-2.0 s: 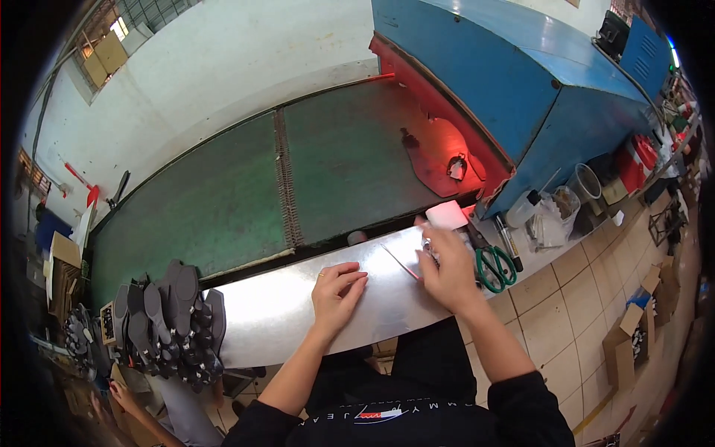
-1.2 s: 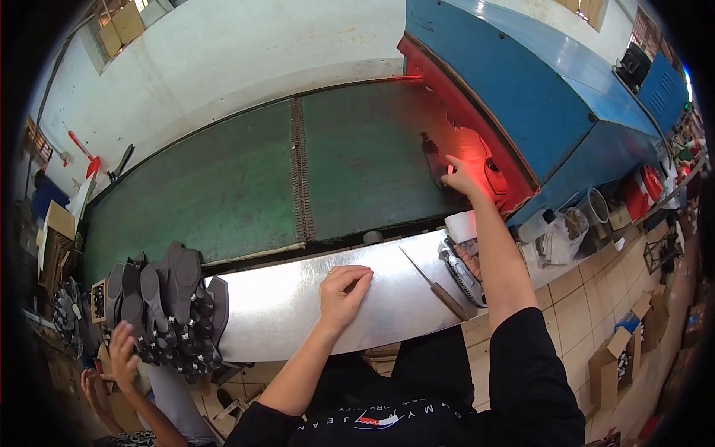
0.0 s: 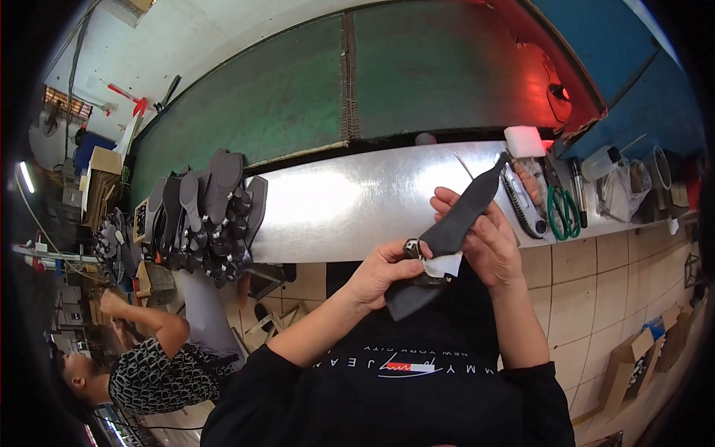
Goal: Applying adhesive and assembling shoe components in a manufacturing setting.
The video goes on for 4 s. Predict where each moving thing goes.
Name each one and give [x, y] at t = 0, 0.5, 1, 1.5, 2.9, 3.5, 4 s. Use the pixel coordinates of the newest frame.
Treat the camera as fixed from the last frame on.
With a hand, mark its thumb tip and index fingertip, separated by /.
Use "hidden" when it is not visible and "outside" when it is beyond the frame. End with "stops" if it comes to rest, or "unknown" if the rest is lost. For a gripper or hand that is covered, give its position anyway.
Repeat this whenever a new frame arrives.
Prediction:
black shoe sole: [456, 227] [449, 238] [444, 239] [441, 240] [434, 245] [432, 249] [430, 249]
glossy black shoe heel: [433, 261] [401, 243] [381, 250] [398, 236] [415, 264] [415, 269] [391, 244]
left hand: [419, 264]/[425, 254] [394, 247]/[398, 225] [383, 237]/[396, 232] [386, 237]/[395, 221] [406, 273]/[416, 249] [405, 279]/[414, 257] [384, 253]/[386, 230]
right hand: [481, 210]/[465, 198] [446, 268]/[467, 243] [441, 269]/[461, 248] [439, 268]/[450, 224] [420, 262]/[426, 226] [425, 268]/[419, 230] [429, 279]/[440, 234]

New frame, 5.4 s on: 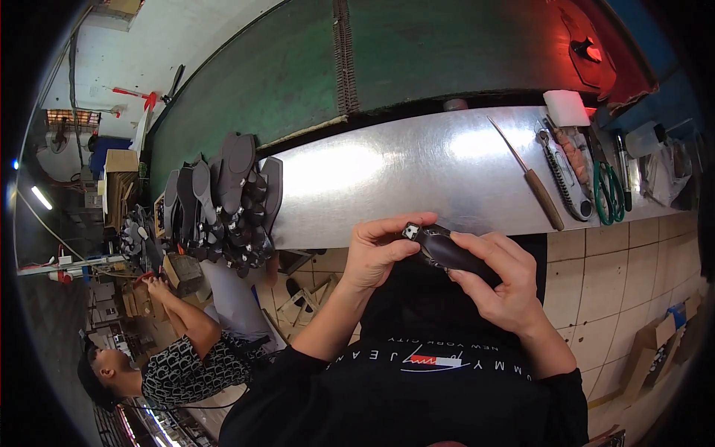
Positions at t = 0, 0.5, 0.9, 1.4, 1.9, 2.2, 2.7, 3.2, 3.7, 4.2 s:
black shoe sole: [460, 256] [457, 268] [452, 266] [452, 243] [453, 243] [454, 251] [455, 248] [445, 256] [446, 266] [443, 267]
glossy black shoe heel: [422, 240] [423, 254] [428, 257] [438, 239] [427, 239] [428, 238] [430, 235] [420, 254] [421, 269] [416, 273]
left hand: [415, 251]/[419, 222] [408, 263]/[420, 242] [410, 267]/[428, 246] [419, 244]/[440, 218] [425, 248]/[438, 217] [422, 248]/[436, 219] [420, 239]/[437, 217] [418, 226]/[437, 231] [426, 240]/[437, 250] [429, 260]/[431, 259]
right hand: [460, 272]/[462, 237] [457, 281]/[462, 248] [454, 280]/[457, 247] [458, 263]/[456, 248] [454, 262]/[452, 251] [448, 279]/[445, 261] [445, 271]/[448, 260] [447, 265]/[460, 255] [446, 266]/[459, 263] [444, 273]/[456, 268]

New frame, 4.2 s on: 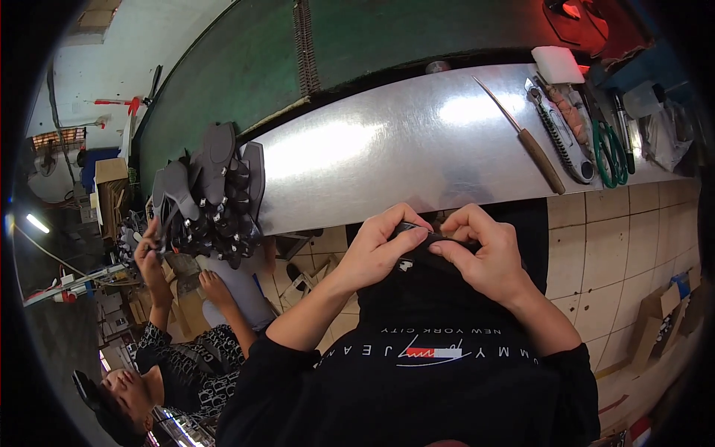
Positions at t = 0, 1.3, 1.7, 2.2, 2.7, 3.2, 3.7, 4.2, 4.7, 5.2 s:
black shoe sole: [438, 240] [443, 135] [441, 148] [460, 154] [456, 171] [352, 95] [380, 110] [408, 119] [426, 117] [170, 142]
glossy black shoe heel: [409, 248] [386, 210] [388, 217] [384, 203] [372, 207] [379, 203] [384, 212] [396, 202] [411, 193] hidden
wooden-handled awl: [523, 134] [415, 216] [438, 198] [419, 218] [423, 213] [435, 207] [413, 221] [407, 243] [408, 196] [497, 123]
left hand: [422, 233]/[424, 232] [381, 166]/[403, 175] [377, 172]/[398, 181] [345, 160]/[394, 179] [309, 177]/[391, 182] [331, 153]/[379, 163] [349, 146]/[391, 163] [365, 132]/[406, 163] [407, 161]/[419, 161] [167, 180]/[170, 173]
right hand: [439, 247]/[451, 240] [425, 223]/[412, 181] [440, 209]/[423, 200] [423, 223]/[412, 188] [431, 216]/[426, 206] [436, 217]/[435, 210] [417, 227]/[423, 228] [420, 258]/[416, 248] [412, 203]/[398, 178] [511, 135]/[496, 108]

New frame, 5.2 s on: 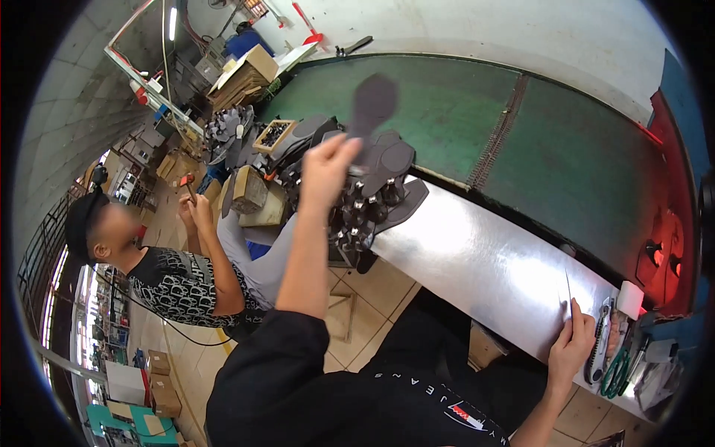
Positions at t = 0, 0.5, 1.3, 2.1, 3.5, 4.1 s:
black shoe sole: [366, 117] [321, 136] [315, 142] stops
left hand: [353, 145]/[354, 141] [317, 162]/[315, 157] [472, 283]/[477, 276] [475, 247]/[475, 244] [475, 255]/[476, 252] [486, 249]/[489, 245]
right hand: [573, 320]/[578, 298] [563, 311]/[568, 295] [556, 311]/[567, 300] [553, 321]/[565, 307] [555, 326]/[560, 313] [574, 347]/[583, 333]

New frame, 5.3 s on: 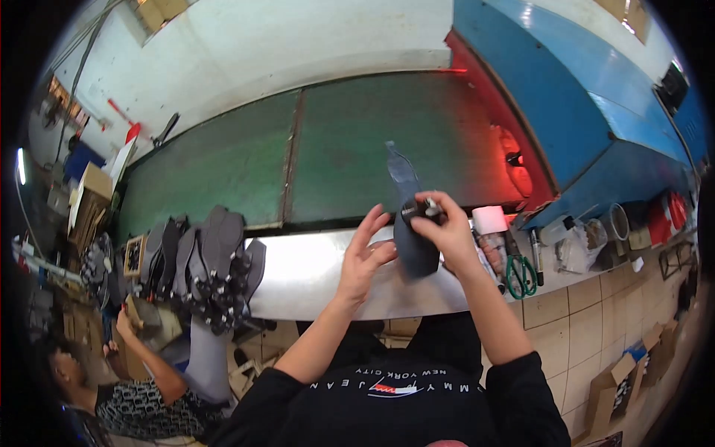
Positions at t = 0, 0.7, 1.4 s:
black shoe sole: [411, 218] [461, 271] [402, 305]
glossy black shoe heel: [426, 211] [385, 286] [373, 301]
left hand: [391, 246]/[379, 213] [375, 290]/[382, 269] [367, 304]/[371, 283]
right hand: [415, 222]/[419, 198] [449, 275]/[462, 262] [411, 322]/[407, 291]

